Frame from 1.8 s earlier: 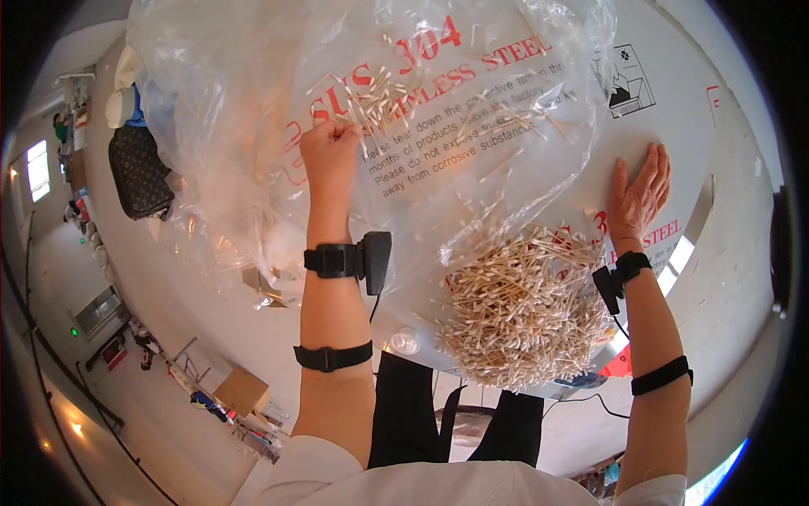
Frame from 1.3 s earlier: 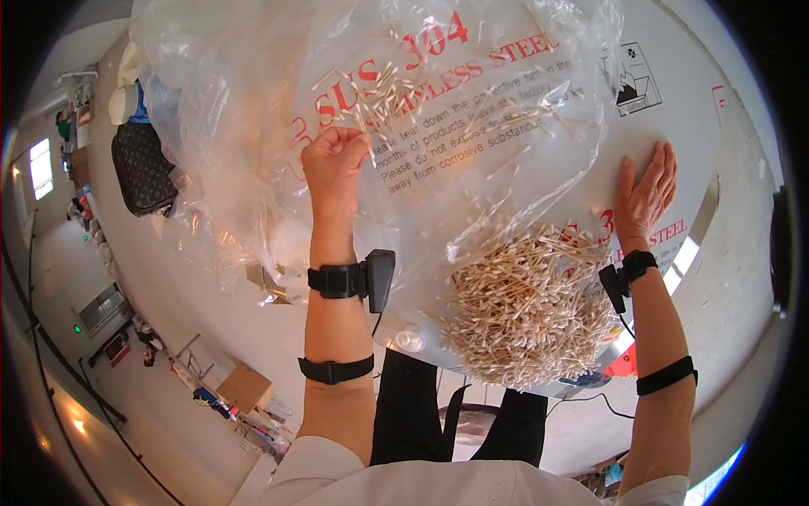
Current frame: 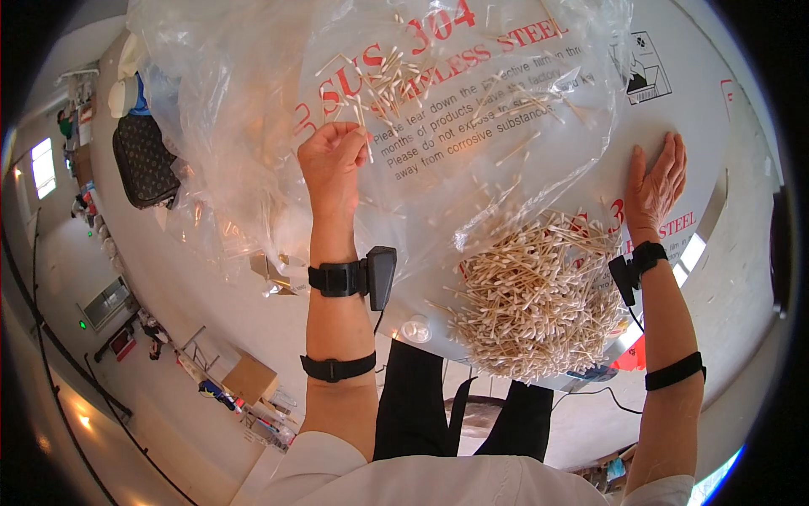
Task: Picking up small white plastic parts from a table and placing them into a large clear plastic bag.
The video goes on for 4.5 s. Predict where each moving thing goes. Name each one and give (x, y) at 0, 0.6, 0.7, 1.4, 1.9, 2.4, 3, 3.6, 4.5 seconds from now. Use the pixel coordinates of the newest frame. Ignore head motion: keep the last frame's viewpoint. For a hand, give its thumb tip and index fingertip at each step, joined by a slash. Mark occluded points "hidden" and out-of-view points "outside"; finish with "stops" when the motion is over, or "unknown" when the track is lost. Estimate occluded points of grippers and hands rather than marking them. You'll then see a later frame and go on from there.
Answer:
small bunch of cotton swabs: (364, 134) (366, 140) (369, 140) (388, 124) (384, 130) (387, 138) (378, 140) (372, 147) (426, 162)
left hand: (362, 128)/(364, 130) (363, 133)/(364, 135) (370, 136)/(369, 138) (393, 137)/(389, 137) (390, 140)/(387, 137) (388, 138)/(389, 142) (386, 139)/(380, 141) (367, 137)/(369, 150) (417, 159)/(422, 148)

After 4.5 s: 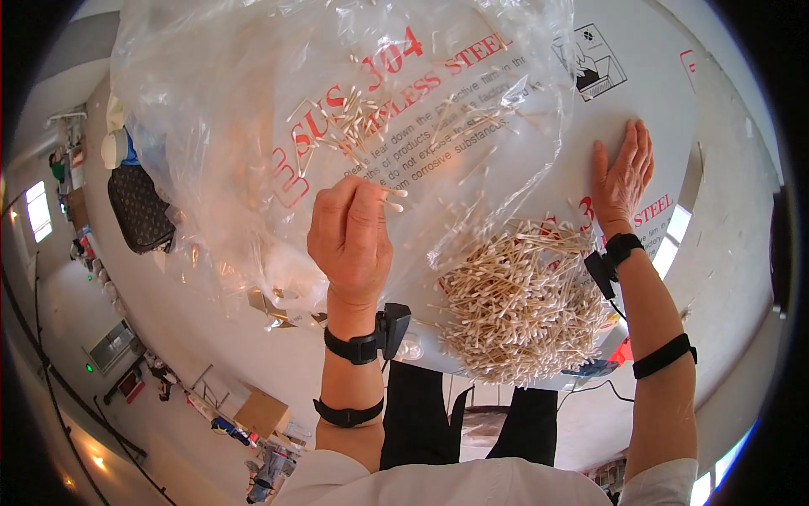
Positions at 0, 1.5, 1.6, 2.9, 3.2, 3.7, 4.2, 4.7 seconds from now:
small bunch of cotton swabs: (383, 195) (387, 196) (385, 197) (383, 193) (376, 188) (378, 190) (435, 232) hidden
left hand: (376, 193)/(377, 183) (382, 196)/(388, 181) (385, 194)/(389, 180) (389, 196)/(393, 185) (373, 185)/(374, 181) (374, 187)/(376, 185) (442, 234)/(447, 226) (369, 187)/(367, 186)

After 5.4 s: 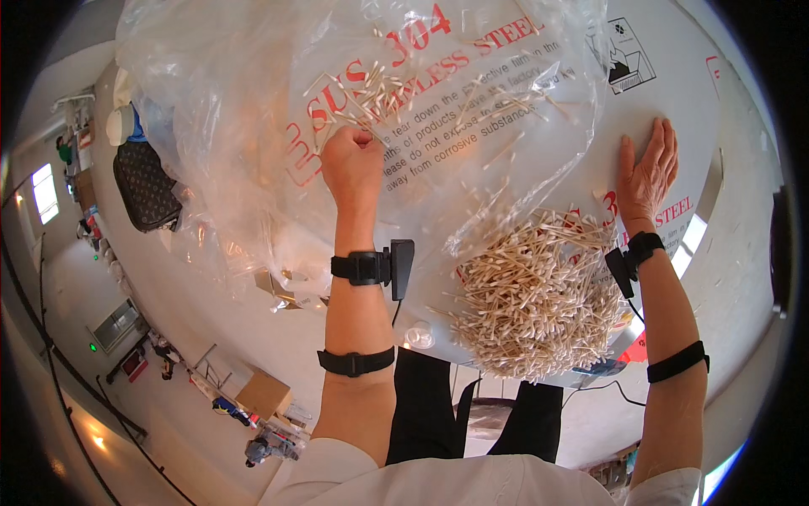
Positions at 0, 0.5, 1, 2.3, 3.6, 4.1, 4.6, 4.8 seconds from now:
large clear plastic bag: (353, 120) (353, 120) (353, 120) (353, 120) (353, 120) (371, 67) (371, 80) (373, 86)
left hand: (370, 141)/(366, 139) (362, 105)/(351, 106) (384, 112)/(359, 96) (517, 18)/(525, 10) (564, 237)/(561, 232) (528, 169)/(527, 165) (448, 217)/(439, 201) (480, 211)/(481, 200)

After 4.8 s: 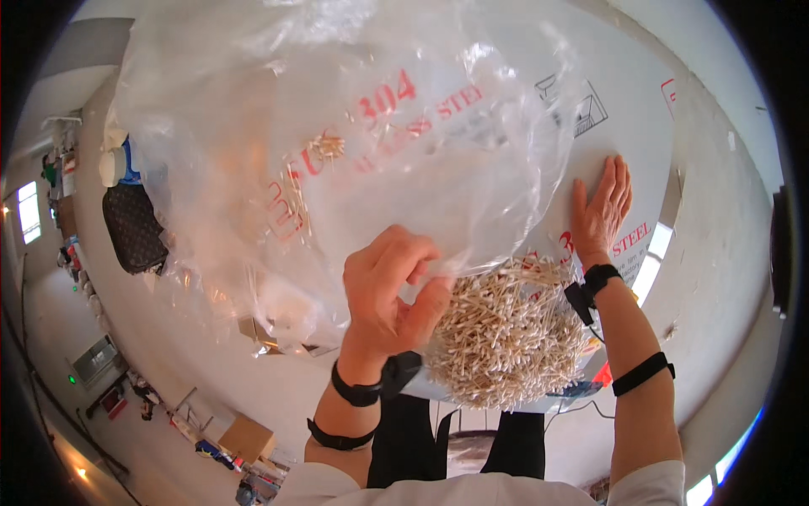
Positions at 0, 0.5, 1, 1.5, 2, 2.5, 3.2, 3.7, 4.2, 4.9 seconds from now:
large clear plastic bag: (341, 152) (345, 136) (337, 124) (334, 130) (331, 135) (330, 182) stops
wooden cotton swab: hidden hidden hidden hidden hidden (372, 108) (463, 262) hidden hidden hidden
left hand: (436, 267)/(435, 258) (342, 30)/(346, 17) (362, 32)/(351, 43) (367, 52)/(354, 53) (362, 63)/(343, 65) (367, 117)/(365, 112) (459, 257)/(452, 268) (289, 218)/(290, 217) (289, 196)/(286, 200) (320, 227)/(314, 228)

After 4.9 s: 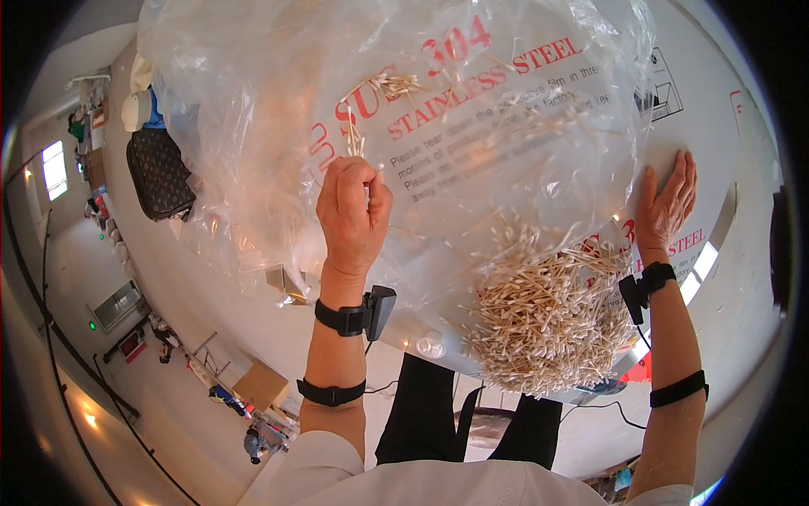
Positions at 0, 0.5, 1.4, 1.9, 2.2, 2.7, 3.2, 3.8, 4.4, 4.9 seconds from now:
large clear plastic bag: (389, 124) (389, 124) (389, 124) (389, 124) (389, 124) (389, 124) (389, 124) (389, 124) (388, 116) (384, 96)
wooden cotton swab: hidden hidden hidden (368, 173) (375, 171) (374, 177) (466, 266) hidden hidden hidden
left hand: (375, 176)/(370, 176) (382, 176)/(372, 177) (353, 175)/(347, 176) (366, 176)/(359, 174) (375, 170)/(369, 173) (362, 171)/(365, 173) (466, 267)/(464, 264) (380, 298)/(391, 267) (271, 292)/(269, 285) (305, 286)/(287, 257)

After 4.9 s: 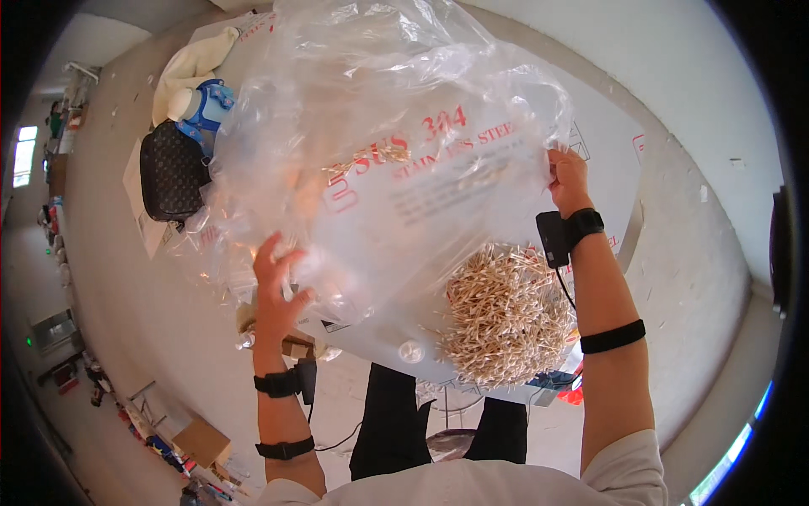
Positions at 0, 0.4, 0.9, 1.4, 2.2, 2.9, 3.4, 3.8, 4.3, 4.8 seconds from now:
large clear plastic bag: (377, 154) (363, 151) (336, 114) (338, 153) (239, 109) (275, 145) (272, 149) (290, 144) (303, 144) (283, 139)
left hand: (308, 290)/(299, 261) (268, 221)/(266, 215) (110, 178)/(113, 173) (101, 268)/(105, 260) unknown
right hand: (546, 147)/(543, 138) (538, 121)/(527, 103) (574, 64)/(559, 45) (676, 110)/(647, 82) unknown

